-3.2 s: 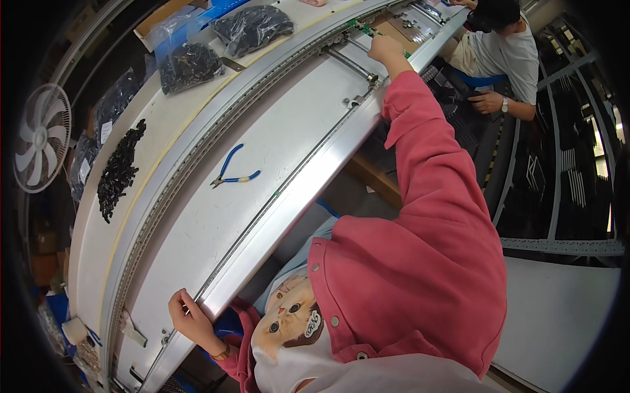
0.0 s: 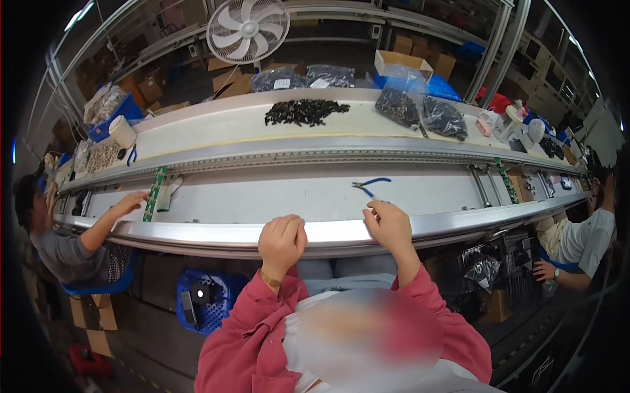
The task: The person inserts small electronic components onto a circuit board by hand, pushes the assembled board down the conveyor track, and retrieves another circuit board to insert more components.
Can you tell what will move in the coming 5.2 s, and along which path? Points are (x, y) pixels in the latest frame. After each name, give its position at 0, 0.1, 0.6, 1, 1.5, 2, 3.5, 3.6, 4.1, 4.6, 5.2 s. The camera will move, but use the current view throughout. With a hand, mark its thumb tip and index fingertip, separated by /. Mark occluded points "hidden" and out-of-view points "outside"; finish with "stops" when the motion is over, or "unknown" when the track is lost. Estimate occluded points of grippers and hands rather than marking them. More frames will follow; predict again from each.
long green circuit board: (155, 193) (155, 193) (155, 193) (157, 190) (171, 190) (210, 194) (330, 191) stops
small black capacitor: hidden hidden hidden hidden hidden hidden hidden hidden (352, 189) (347, 209) (343, 209)
left hand: (292, 230)/(295, 225) (295, 230)/(298, 228) (181, 201)/(169, 195) (167, 196)/(154, 200) (178, 195)/(167, 199) (217, 197)/(201, 196) (294, 132)/(296, 126) (293, 126)/(294, 127) (286, 125)/(285, 123) (307, 224)/(314, 214) (314, 223)/(318, 214)
right hand: (365, 218)/(368, 214) (366, 216)/(367, 211) (377, 208)/(376, 205) (377, 209)/(377, 207) (376, 211)/(375, 210) (375, 213)/(375, 212) (322, 128)/(320, 127) (323, 129)/(321, 129) (356, 201)/(350, 195) (354, 219)/(349, 211) (351, 215)/(343, 206)

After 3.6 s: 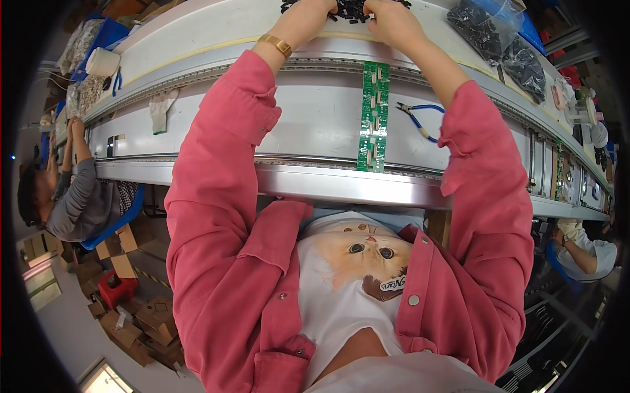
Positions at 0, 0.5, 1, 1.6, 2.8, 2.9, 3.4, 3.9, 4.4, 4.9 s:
small black capacitor: hidden (410, 135) (395, 151) (388, 149) (381, 152) stops
small black capacitor: hidden hidden (342, 154) (352, 151) (360, 152) (359, 152) hidden hidden hidden hidden
left hand: (329, 13)/(330, 13) (318, 13)/(317, 11) (338, 165)/(350, 155) (347, 160)/(355, 150) (356, 156)/(362, 150) (355, 156)/(361, 151) (357, 155)/(363, 151) (358, 156)/(362, 154) (355, 156)/(359, 153) (379, 149)/(380, 146)
right hand: (374, 23)/(371, 22) (409, 147)/(403, 137) (399, 162)/(395, 150) (396, 154)/(389, 141) (394, 156)/(383, 150) (394, 156)/(383, 150) (406, 148)/(397, 136) (391, 18)/(388, 12) (390, 5)/(390, 9) (393, 8)/(390, 12)

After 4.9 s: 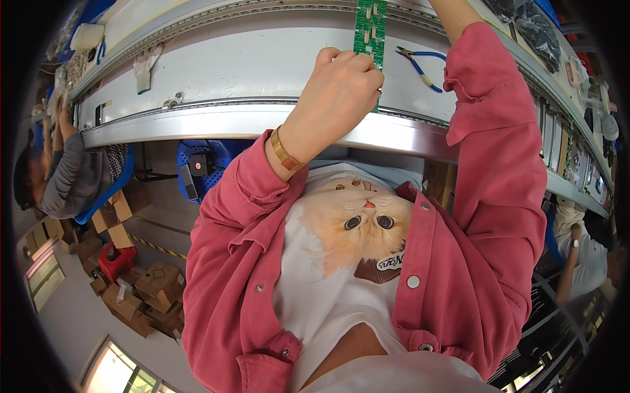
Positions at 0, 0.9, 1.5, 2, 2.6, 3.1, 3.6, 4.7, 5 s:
small black capacitor: hidden (389, 76) (383, 78) (384, 82) (384, 80) (377, 82) hidden (376, 84) (376, 84)
small black capacitor: hidden hidden hidden hidden (329, 72) (348, 97) (342, 93) hidden hidden
left hand: (372, 90)/(372, 86) outside outside outside (320, 79)/(338, 69) (337, 104)/(345, 94) (337, 101)/(345, 89) (342, 105)/(349, 100) (346, 103)/(352, 101)
right hand: outside (397, 84)/(389, 73) (390, 83)/(379, 72) (390, 84)/(381, 77) (390, 83)/(378, 74) (392, 85)/(382, 78) unknown

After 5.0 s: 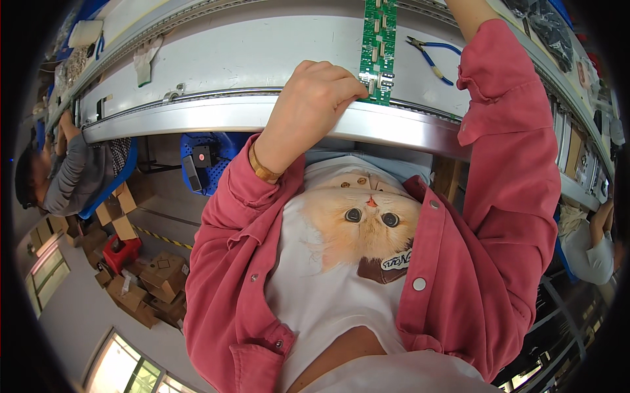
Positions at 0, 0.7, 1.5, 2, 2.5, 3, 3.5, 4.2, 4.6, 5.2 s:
small black capacitor: hidden hidden (403, 39) (387, 52) stops
small black capacitor: hidden hidden hidden (349, 70) (347, 73) (342, 60) hidden hidden hidden (363, 52)
small black capacitor: hidden hidden hidden hidden hidden hidden hidden outside outside (396, 39)
left hand: (352, 96)/(358, 93) outside outside (344, 76)/(351, 61) (336, 78)/(345, 67) (332, 63)/(344, 52) (351, 47)/(353, 43) (352, 54)/(355, 51) (353, 52)/(356, 48) outside
right hand: outside outside (412, 43)/(403, 36) (399, 56)/(389, 48) (400, 55)/(390, 51) outside outside (422, 1)/outside (402, 2)/outside (402, 44)/(393, 38)

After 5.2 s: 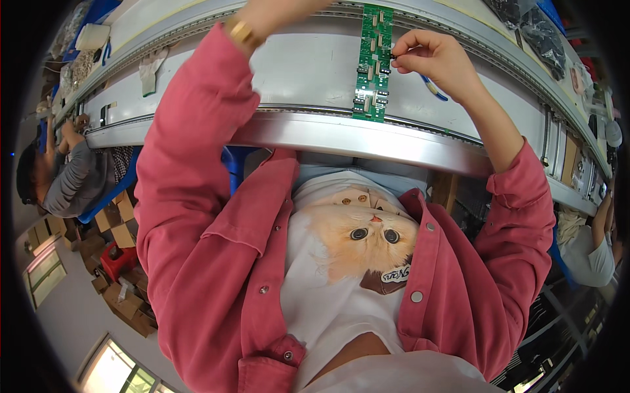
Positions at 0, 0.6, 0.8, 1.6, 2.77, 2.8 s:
left hand: outside outside outside (352, 71)/(366, 64) (358, 81)/(363, 75) (355, 80)/(361, 74)
right hand: (399, 62)/(390, 56) (393, 66)/(386, 60) (396, 65)/(387, 62) outside outside outside

